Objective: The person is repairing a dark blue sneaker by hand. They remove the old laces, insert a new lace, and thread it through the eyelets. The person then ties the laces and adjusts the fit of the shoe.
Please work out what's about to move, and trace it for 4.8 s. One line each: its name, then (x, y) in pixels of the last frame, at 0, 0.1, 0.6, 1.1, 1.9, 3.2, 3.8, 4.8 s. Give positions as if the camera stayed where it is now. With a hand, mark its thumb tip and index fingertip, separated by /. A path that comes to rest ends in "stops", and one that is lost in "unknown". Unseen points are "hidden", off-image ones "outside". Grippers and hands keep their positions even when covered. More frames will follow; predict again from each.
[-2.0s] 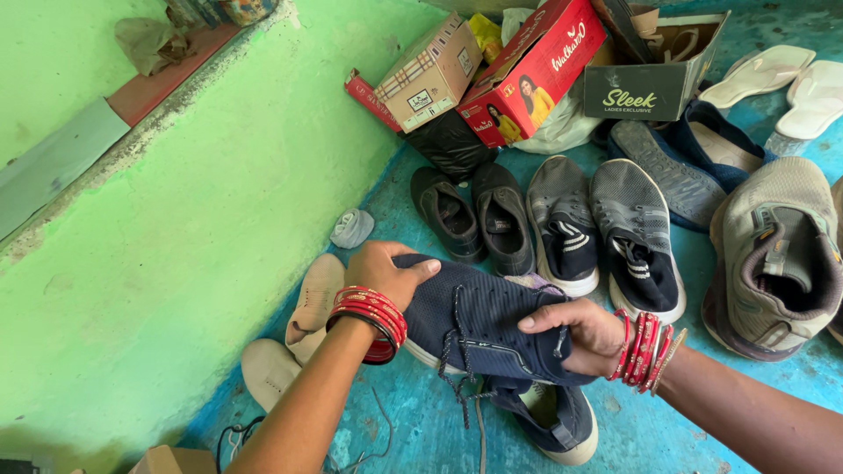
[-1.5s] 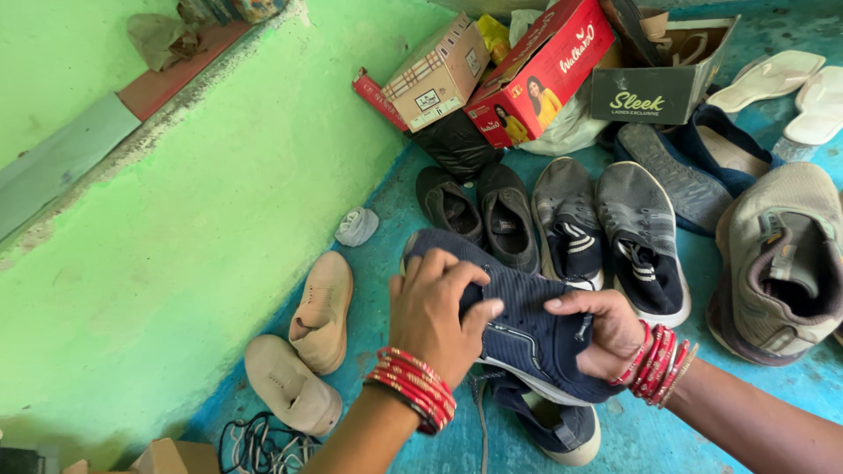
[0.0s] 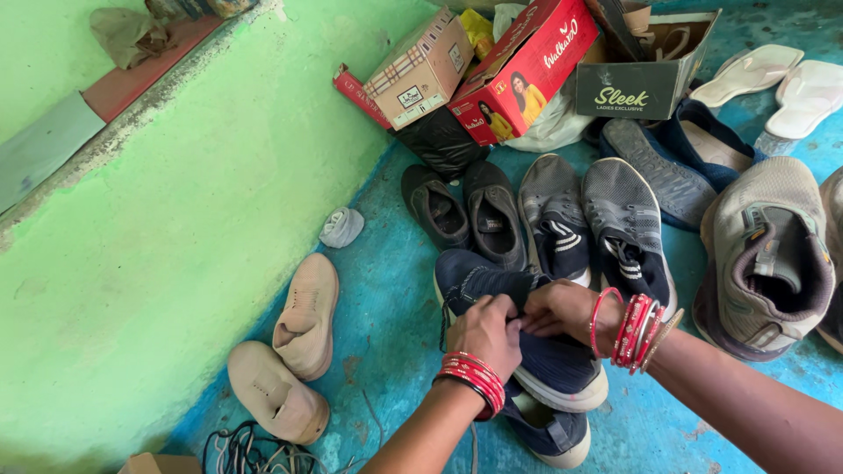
dark blue sneaker: (527, 332) (526, 332) (526, 333) (523, 329) (472, 288) (541, 297) (536, 300) (535, 301)
left hand: (515, 322)/(511, 317) (508, 327)/(506, 314) (522, 327)/(519, 310) (527, 322)/(525, 329) (519, 308)/(512, 307) (553, 351)/(545, 351) (550, 351)/(541, 351) (558, 345)/(549, 346)
right hand: (530, 303)/(522, 315) (526, 305)/(520, 316) (531, 314)/(531, 316) (545, 289)/(515, 254) (510, 273)/(493, 251) (577, 334)/(573, 325) (585, 276)/(563, 255) (579, 307)/(577, 286)

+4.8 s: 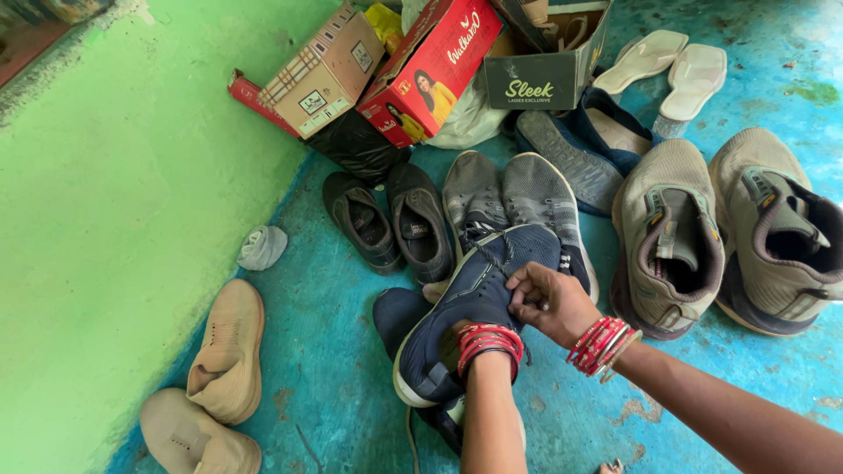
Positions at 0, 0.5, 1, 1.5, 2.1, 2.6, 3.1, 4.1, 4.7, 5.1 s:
dark blue sneaker: (479, 303) (479, 303) (480, 302) (478, 307) (477, 305) (476, 304) (478, 306) (473, 307) (498, 292) (504, 287)
dark shoelace: (495, 253) (495, 253) (495, 253) (495, 253) (495, 253) (495, 253) (495, 253) (488, 239) (509, 229) (495, 228)
left hand: (506, 343)/(499, 344) (507, 344)/(499, 345) (498, 347)/(491, 349) (510, 352)/(502, 352) (494, 332)/(491, 339) (488, 327)/(483, 332) (495, 341)/(490, 344) (491, 330)/(486, 330) (473, 324)/(480, 326) (488, 363)/(483, 274)
right hand: (518, 310)/(513, 289) (507, 299)/(518, 279) (507, 286)/(516, 275) (533, 306)/(523, 301) (516, 281)/(516, 266) (509, 289)/(504, 274) (510, 287)/(507, 269) (495, 270)/(491, 265) (516, 206)/(521, 204) (502, 207)/(508, 208)

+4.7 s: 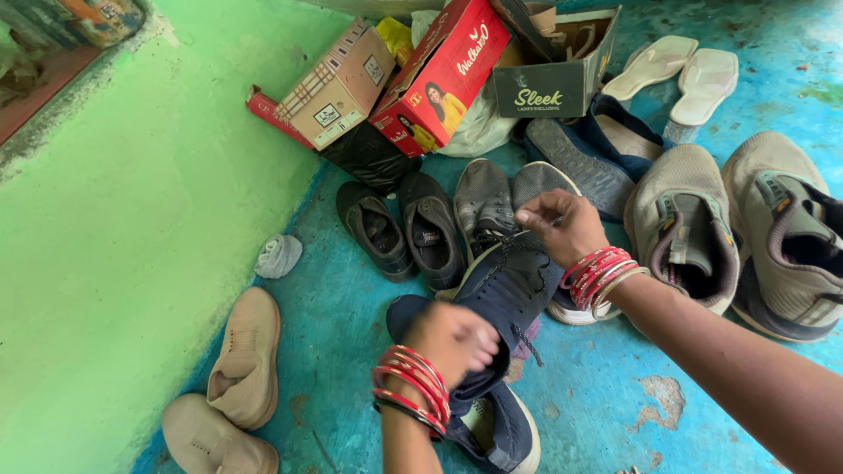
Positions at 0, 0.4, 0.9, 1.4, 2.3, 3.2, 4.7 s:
dark blue sneaker: (503, 303) (509, 298) (568, 304) (560, 317) (541, 315) stops
dark shoelace: (511, 242) (498, 242) (500, 241) (504, 250) (494, 273) (507, 264) (437, 312)
left hand: (478, 334)/(485, 336) (493, 373)/(488, 284) (522, 315)/(529, 285) (503, 304)/(513, 280) (446, 232)/(462, 247) (525, 301)/(514, 296) (373, 333)/(370, 328)
right hand: (520, 218)/(525, 216) (506, 219)/(512, 221) (506, 193)/(507, 197) (512, 225)/(509, 229) (542, 310)/(567, 248) (548, 310)/(564, 242) (549, 307)/(569, 252)

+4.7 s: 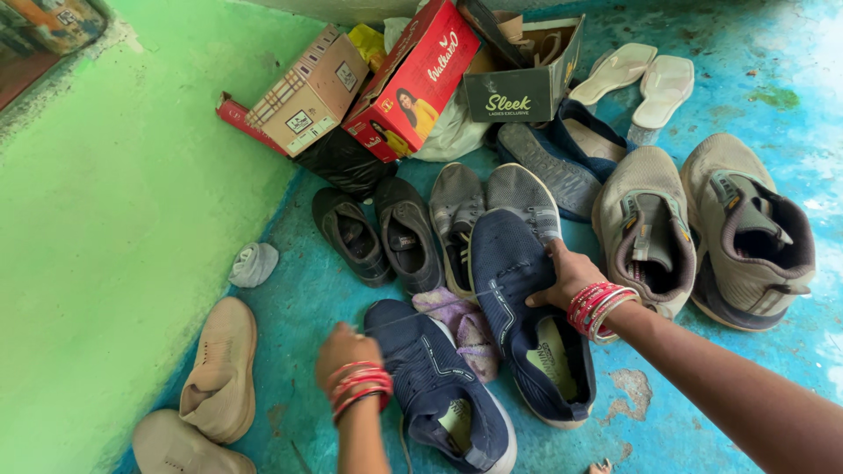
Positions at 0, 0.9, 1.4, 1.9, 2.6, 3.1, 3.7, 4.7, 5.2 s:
dark blue sneaker: (527, 313) (525, 314) (530, 316) (531, 318) (533, 320) (531, 320) (531, 321) (521, 332) (524, 334)
dark shoelace: (421, 313) (499, 278) (496, 280) (497, 283) (502, 278) (500, 278) (519, 286) (510, 282) (504, 276)
left hand: (357, 337)/(354, 332) (485, 298)/(481, 291) (473, 302)/(470, 300) (480, 300)/(479, 296) (486, 297)/(482, 297) (491, 299)/(481, 300) (500, 298)/(489, 294) (492, 290)/(493, 280) (501, 283)/(489, 285)
right hand: (531, 305)/(550, 249) (529, 306)/(547, 250) (528, 306)/(545, 250) (516, 269)/(513, 266) (527, 262)/(526, 258) (520, 266)/(520, 260) (563, 322)/(579, 311) (520, 296)/(547, 300) (505, 265)/(524, 277)

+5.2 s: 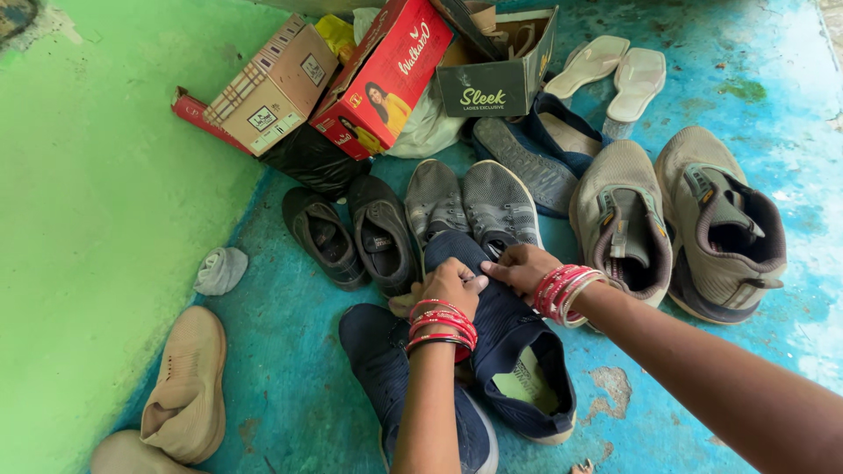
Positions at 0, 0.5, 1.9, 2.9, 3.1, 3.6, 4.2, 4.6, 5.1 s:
dark blue sneaker: (503, 334) (498, 349) (505, 339) (524, 347) (535, 360) (537, 364) (535, 366) (533, 369) (524, 367)
dark shoelace: (482, 276) (480, 287) (488, 307) (477, 299) (485, 308) (506, 304) (495, 318) stops
left hand: (479, 284)/(466, 287) (472, 289)/(474, 294) (465, 337)/(437, 304) (474, 304)/(470, 303) (477, 316)/(473, 315) (497, 313)/(487, 307) (484, 313)/(476, 311) (485, 321)/(480, 319) (481, 317)/(472, 321)
right hand: (482, 265)/(502, 276) (482, 286)/(497, 278) (586, 285)/(580, 287) (491, 294)/(493, 289) (495, 304)/(507, 306) (524, 285)/(519, 289) (514, 318)/(519, 312) (555, 340)/(553, 332) (550, 361)/(573, 350)

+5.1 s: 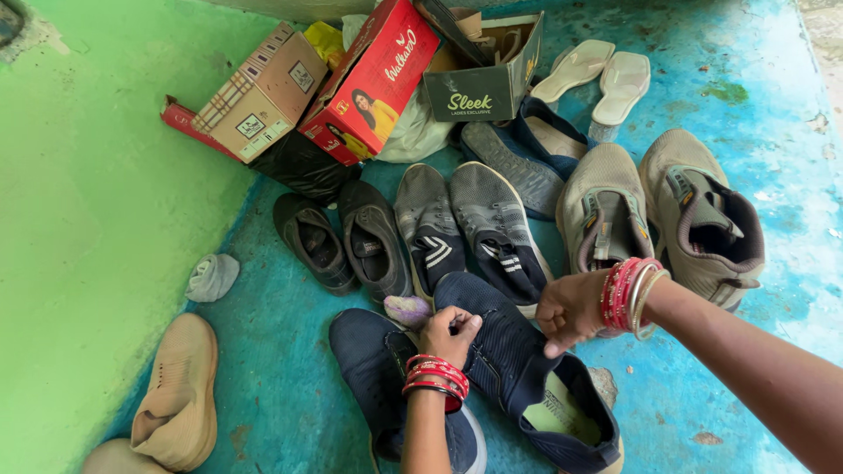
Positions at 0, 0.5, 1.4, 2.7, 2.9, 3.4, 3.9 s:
dark shoelace: (493, 316) (496, 313) (497, 320) (482, 320) (487, 317) (500, 299) (495, 299)
left hand: (478, 317)/(470, 321) (483, 313)/(474, 315) (487, 331)/(485, 322) (463, 315)/(459, 304) (474, 307)/(480, 304) (491, 296)/(488, 295) (492, 293)/(486, 291)
right hand: (546, 359)/(569, 348) (564, 315)/(563, 324) (524, 335)/(509, 309) (546, 369)/(517, 312) (566, 376)/(516, 311) (570, 344)/(542, 306) (506, 348)/(529, 321)

